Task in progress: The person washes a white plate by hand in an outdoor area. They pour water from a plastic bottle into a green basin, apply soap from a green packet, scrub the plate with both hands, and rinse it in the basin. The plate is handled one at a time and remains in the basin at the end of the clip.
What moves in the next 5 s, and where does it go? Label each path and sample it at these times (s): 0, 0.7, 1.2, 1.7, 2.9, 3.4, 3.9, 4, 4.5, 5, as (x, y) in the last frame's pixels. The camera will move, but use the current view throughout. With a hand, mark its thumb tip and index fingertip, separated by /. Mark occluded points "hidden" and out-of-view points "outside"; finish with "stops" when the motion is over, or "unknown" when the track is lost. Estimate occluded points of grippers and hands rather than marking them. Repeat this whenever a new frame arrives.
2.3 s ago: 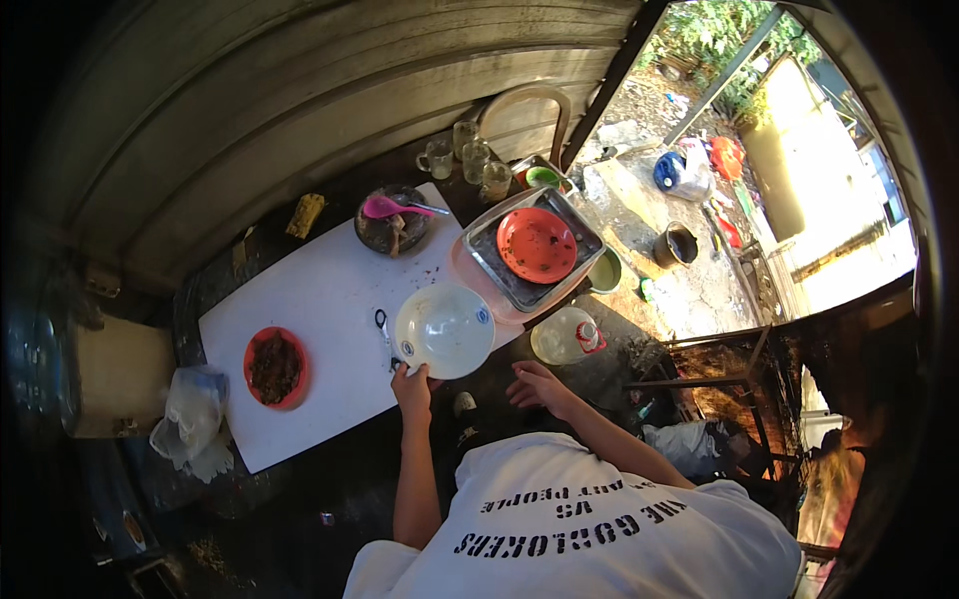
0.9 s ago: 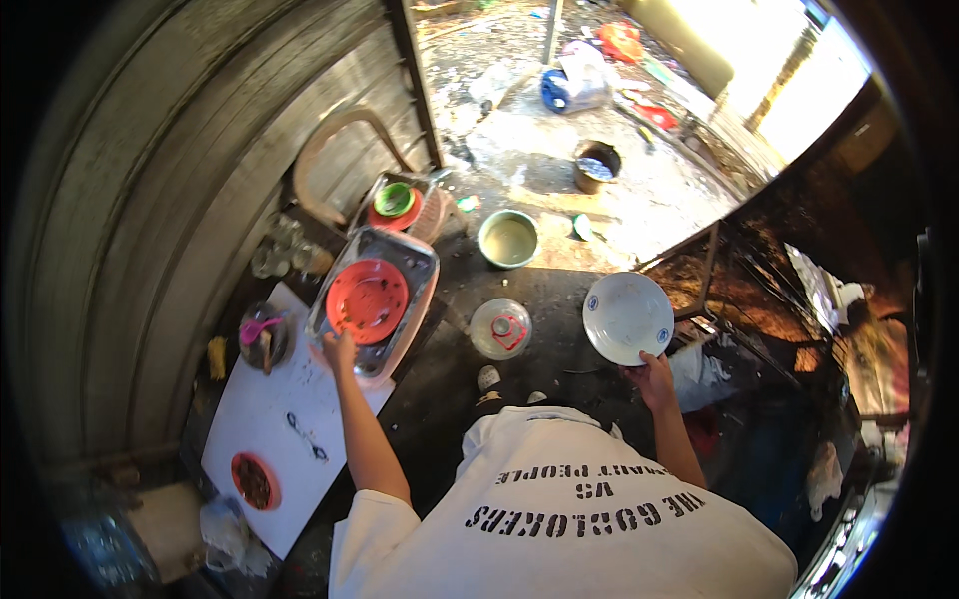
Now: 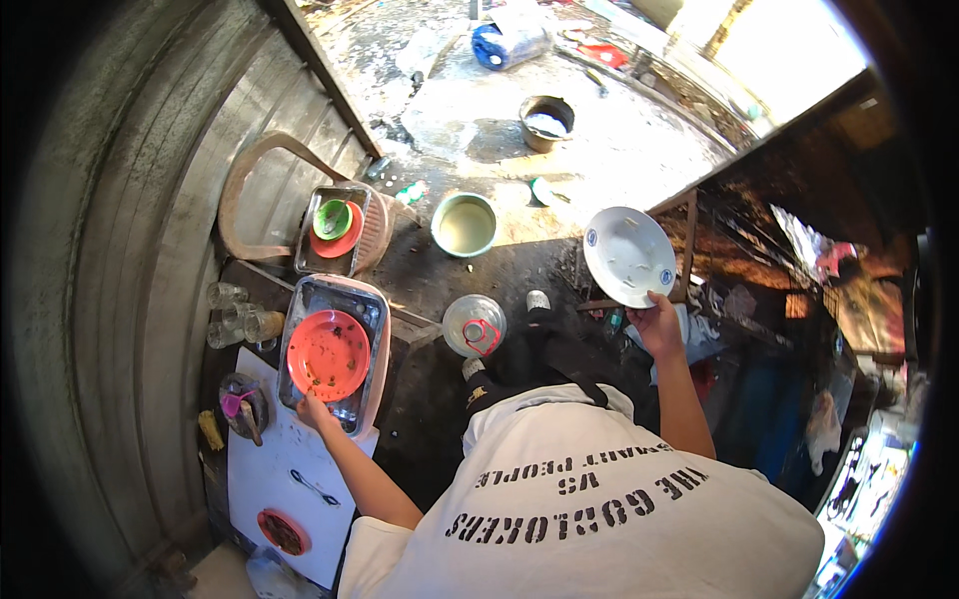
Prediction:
white plate with blue emblems: (629, 258) (556, 205) (577, 243) (559, 234) (542, 253) (496, 218) (465, 228) (463, 228) (471, 219) (476, 216)
large clear plastic bottle with red handle: (474, 325) (474, 325) (473, 326) (474, 341) (435, 395) (440, 348) hidden hidden hidden hidden
left hand: (311, 387)/(313, 395) (505, 342)/(494, 342) (492, 333)/(485, 344) (486, 366)/(476, 379) (448, 424)/(434, 429) (474, 256)/(469, 255) (474, 223)/(457, 221) (478, 221)/(461, 218) (489, 220)/(481, 208) (472, 224)/(457, 213)
right hand: (651, 292)/(642, 281) (588, 216)/(583, 213) (604, 256)/(600, 253) (590, 248)/(583, 245) (562, 265)/(561, 254) (514, 218)/(512, 208) (475, 218)/(476, 212) (476, 215)/(476, 209) (484, 207)/(482, 202) (489, 205)/(488, 199)

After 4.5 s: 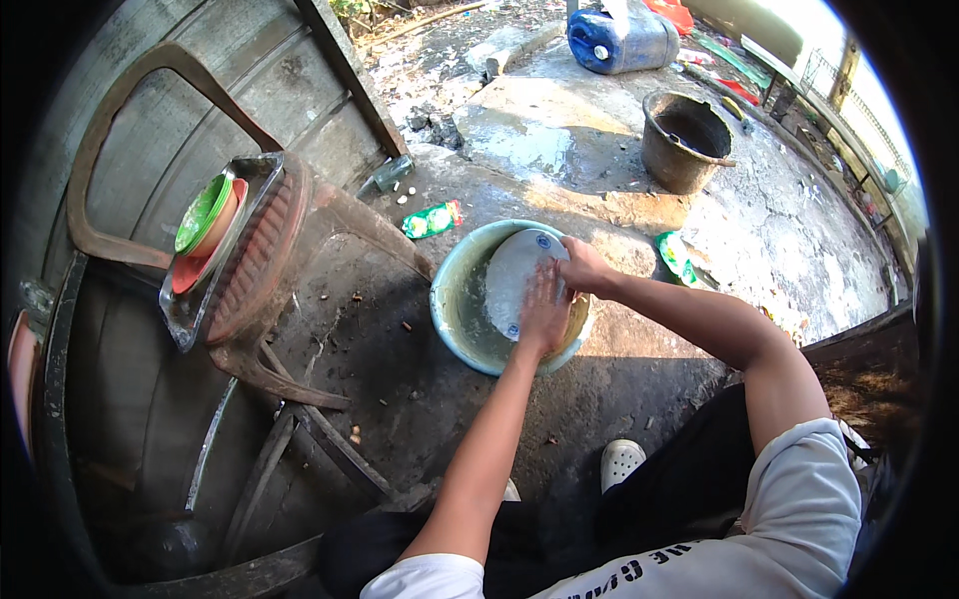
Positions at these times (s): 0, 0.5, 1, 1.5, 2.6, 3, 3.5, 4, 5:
white plate with blue emblems: (526, 283) (539, 278) (543, 252) (506, 256) (534, 240) (499, 294) (511, 299) (515, 299) (532, 279)
green soap packet: (676, 258) (676, 258) (676, 258) (695, 263) (766, 343) (766, 343) (766, 343) (766, 343) hidden
left hand: (566, 293)/(553, 265) (528, 296)/(502, 267) (506, 263)/(510, 255) (473, 264)/(477, 260) (494, 240)/(507, 233) (464, 299)/(482, 297) (481, 309)/(491, 311) (471, 300)/(480, 311) (559, 288)/(533, 274)
right hand: (559, 261)/(558, 252) (571, 255)/(570, 243) (659, 226)/(661, 224) (718, 267)/(716, 261) (552, 239)/(537, 223) (489, 318)/(486, 291) (491, 317)/(486, 298) (496, 310)/(483, 280) (557, 265)/(549, 252)

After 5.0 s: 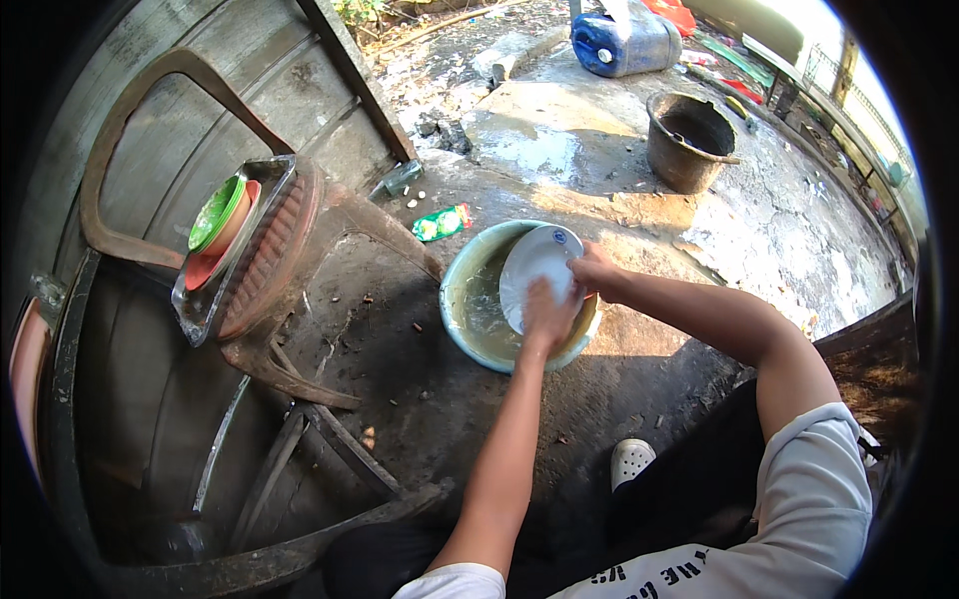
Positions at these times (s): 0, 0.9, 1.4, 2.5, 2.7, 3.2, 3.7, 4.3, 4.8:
white plate with blue emblems: (541, 279) (528, 287) (525, 302) (534, 303) (531, 287) (515, 291) (521, 294) (432, 259) (538, 289)
left hand: (567, 287)/(542, 275) (549, 295)/(545, 301) (522, 295)/(519, 290) (527, 297)/(524, 288) (552, 285)/(553, 292) (424, 300)/(428, 301) (426, 329)/(447, 332) (406, 318)/(425, 316) (461, 376)/(465, 374)
right hand: (565, 264)/(557, 252) (552, 274)/(555, 268) (542, 294)/(550, 282) (552, 295)/(541, 285) (559, 286)/(553, 269) (548, 276)/(549, 277) (560, 274)/(556, 276) (459, 241)/(447, 235) (568, 284)/(566, 253)

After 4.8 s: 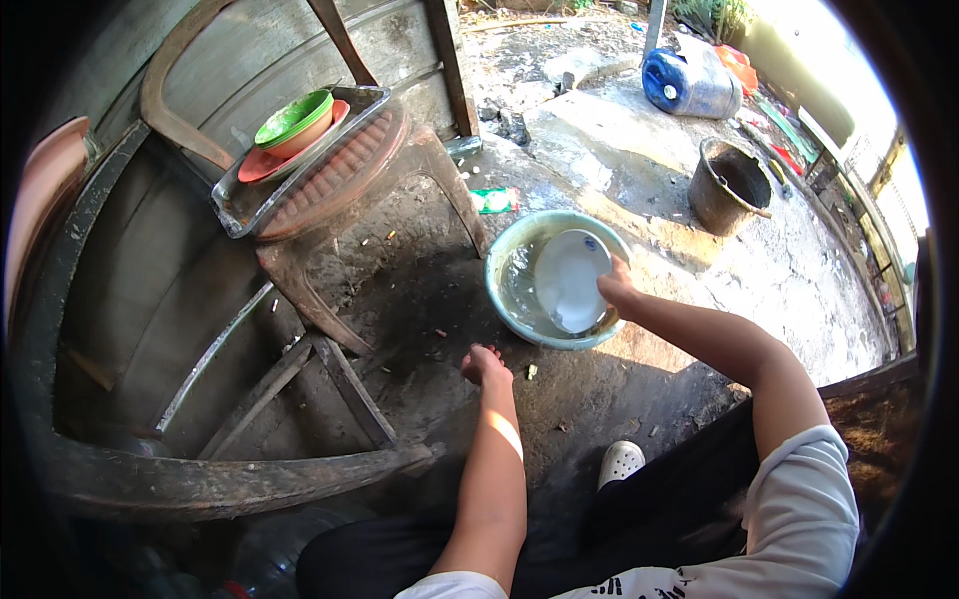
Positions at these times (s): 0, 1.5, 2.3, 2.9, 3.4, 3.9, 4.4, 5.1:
white plate with blue emblems: (572, 280) (465, 366) (575, 260) (558, 280) (530, 271) (508, 231) (579, 288) (575, 292)
left hand: (477, 346)/(482, 346) (415, 381)/(446, 377) (466, 287)/(469, 290) (469, 325)/(484, 329) (471, 311)/(491, 313) (450, 353)/(462, 353) (450, 333)/(452, 337) (417, 301)/(387, 287)
right hand: (601, 281)/(604, 254) (488, 346)/(477, 355) (608, 244)/(595, 220) (593, 282)/(588, 268) (568, 255)/(551, 253) (542, 232)/(541, 222) (607, 284)/(603, 264) (601, 289)/(598, 268)

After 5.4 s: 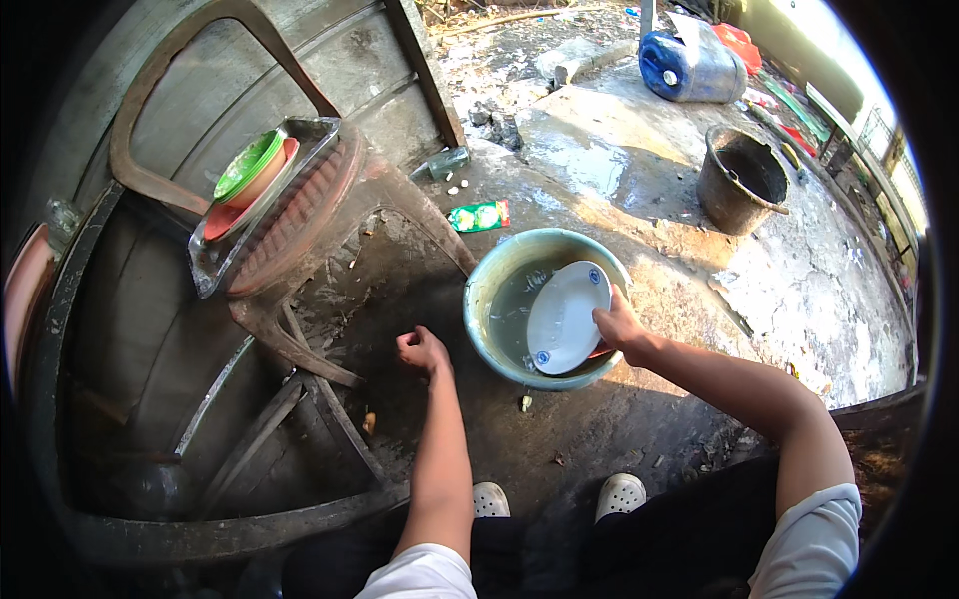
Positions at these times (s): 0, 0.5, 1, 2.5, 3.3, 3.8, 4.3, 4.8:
white plate with blue emblems: (569, 316) (551, 305) (534, 305) (540, 316) (544, 321) (534, 312) stops
left hand: (420, 330)/(417, 337) (471, 336)/(466, 337) (476, 347)/(467, 343) (579, 345)/(578, 314) (580, 333)/(575, 318) (570, 341)/(569, 331) (569, 328)/(567, 306) (569, 320)/(556, 307)
right hand: (595, 312)/(597, 287) (584, 311)/(579, 295) (574, 307)/(565, 286) (571, 291)/(580, 289) (577, 285)/(573, 295) (572, 307)/(572, 296) (562, 292)/(567, 288) (545, 289)/(552, 280)

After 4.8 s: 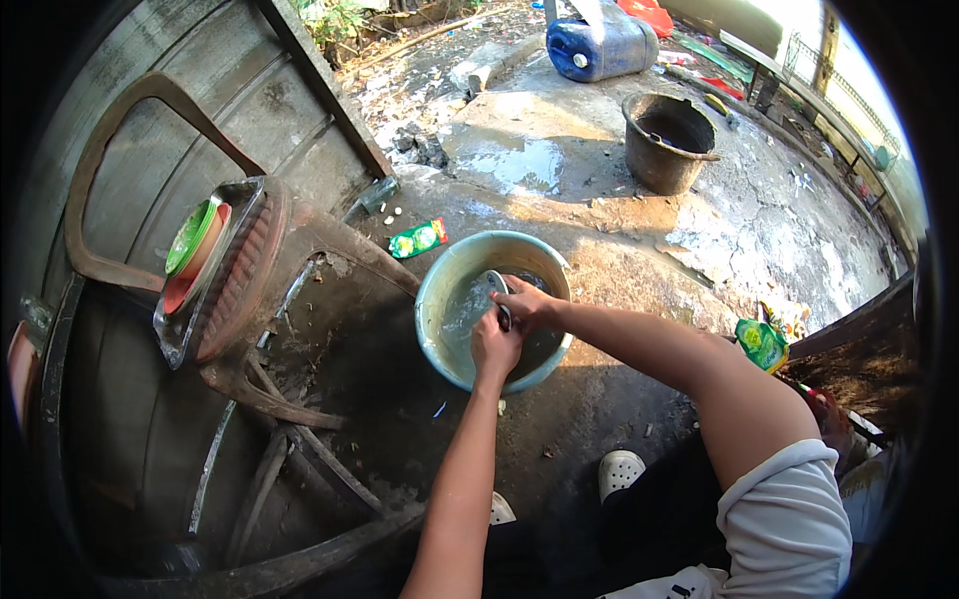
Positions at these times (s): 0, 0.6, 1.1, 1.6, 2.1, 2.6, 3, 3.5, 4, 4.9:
white plate with blue emblems: (485, 311) (488, 319) (525, 283) (515, 270) (511, 293) (518, 309) (522, 304) (484, 306) (477, 317) (445, 312)
left hand: (520, 317)/(505, 308) (544, 344)/(523, 328) (524, 305)/(491, 287) (470, 285)/(470, 298) (465, 305)/(472, 317) (484, 326)/(481, 330) (488, 323)/(480, 328) (435, 317)/(459, 299) (424, 331)/(449, 314) (396, 330)/(411, 314)
right hand: (491, 294)/(498, 283) (514, 308)/(510, 298) (535, 261)/(533, 253) (543, 249)/(544, 246) (533, 273)/(533, 269) (535, 281)/(537, 264) (544, 280)/(542, 272) (524, 295)/(527, 262) (494, 394)/(467, 354) (510, 327)/(479, 283)

